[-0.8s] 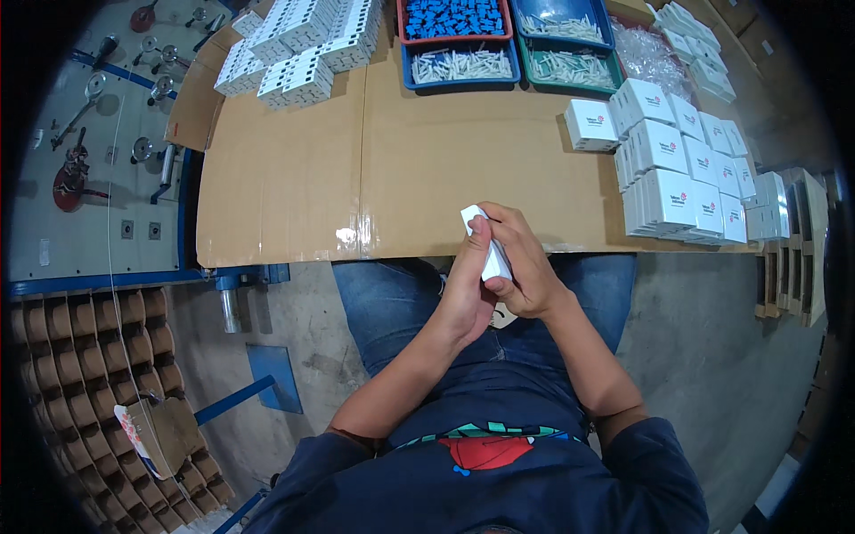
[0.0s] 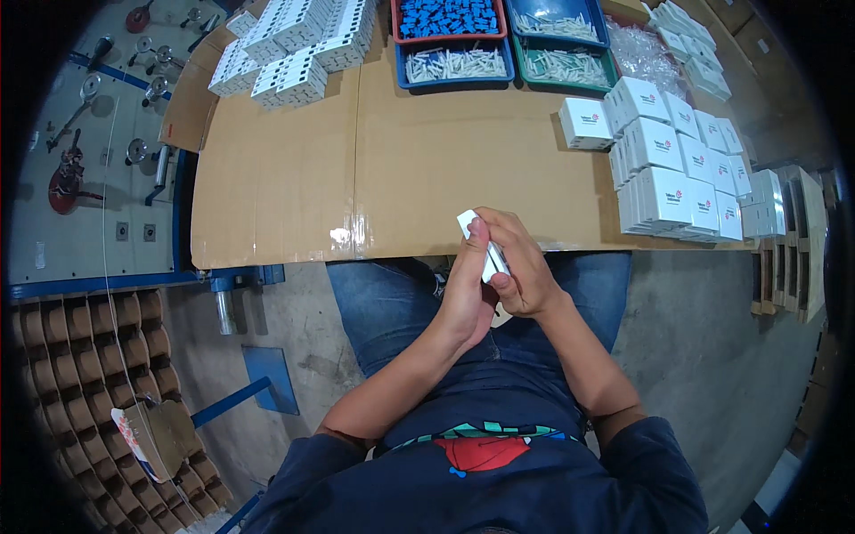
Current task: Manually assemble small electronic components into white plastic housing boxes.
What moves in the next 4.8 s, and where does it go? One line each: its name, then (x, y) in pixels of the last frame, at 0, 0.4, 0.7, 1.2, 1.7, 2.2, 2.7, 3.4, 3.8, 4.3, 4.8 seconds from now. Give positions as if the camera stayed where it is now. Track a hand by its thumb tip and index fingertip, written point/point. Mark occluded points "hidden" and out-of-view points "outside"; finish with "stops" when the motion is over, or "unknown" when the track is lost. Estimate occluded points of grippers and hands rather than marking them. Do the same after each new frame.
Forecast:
white plastic housing box: (486, 247) (473, 233) (483, 240) (492, 240) (487, 242) (485, 240) (468, 241) (480, 259) (480, 259) (475, 249) (477, 241)
left hand: (465, 221)/(502, 222) (497, 254)/(445, 189) (511, 293)/(454, 196) (470, 226)/(504, 224) (468, 231)/(501, 225) (466, 234)/(499, 228) (417, 210)/(486, 215) (435, 227)/(492, 223) (444, 226)/(494, 226) (460, 225)/(486, 226) (460, 230)/(468, 204)
right hand: (489, 279)/(479, 224) (500, 261)/(487, 193) (485, 265)/(472, 208) (475, 281)/(477, 219) (475, 281)/(475, 219) (483, 278)/(475, 223) (476, 292)/(469, 223) (472, 303)/(461, 228) (496, 294)/(467, 225) (519, 231)/(494, 225) (482, 279)/(482, 208)

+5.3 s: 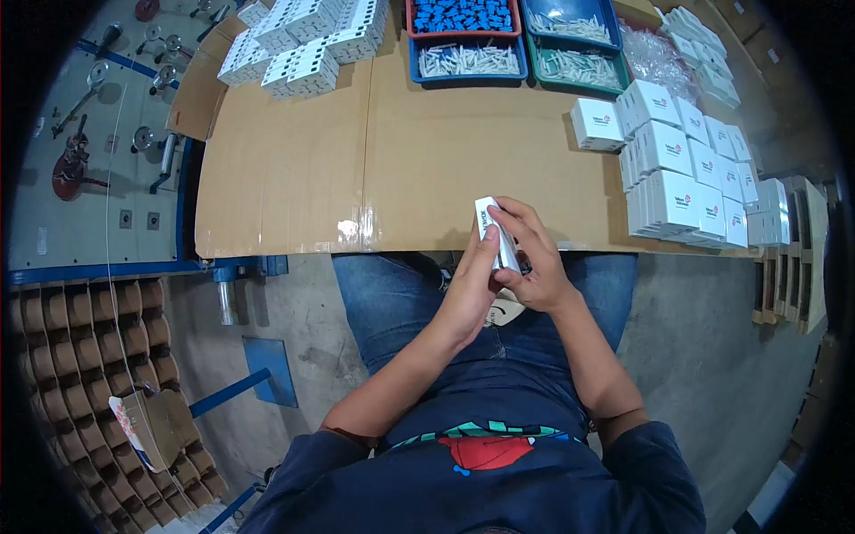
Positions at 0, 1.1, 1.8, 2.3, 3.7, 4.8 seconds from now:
left hand: (484, 226)/(503, 215) (450, 213)/(506, 221) (473, 221)/(514, 227) (490, 232)/(485, 202) (490, 232)/(493, 214) (468, 221)/(505, 223)
right hand: (489, 277)/(491, 211) (484, 298)/(484, 219) (501, 292)/(494, 217) (490, 273)/(493, 197) (509, 262)/(493, 197) (499, 285)/(486, 217)

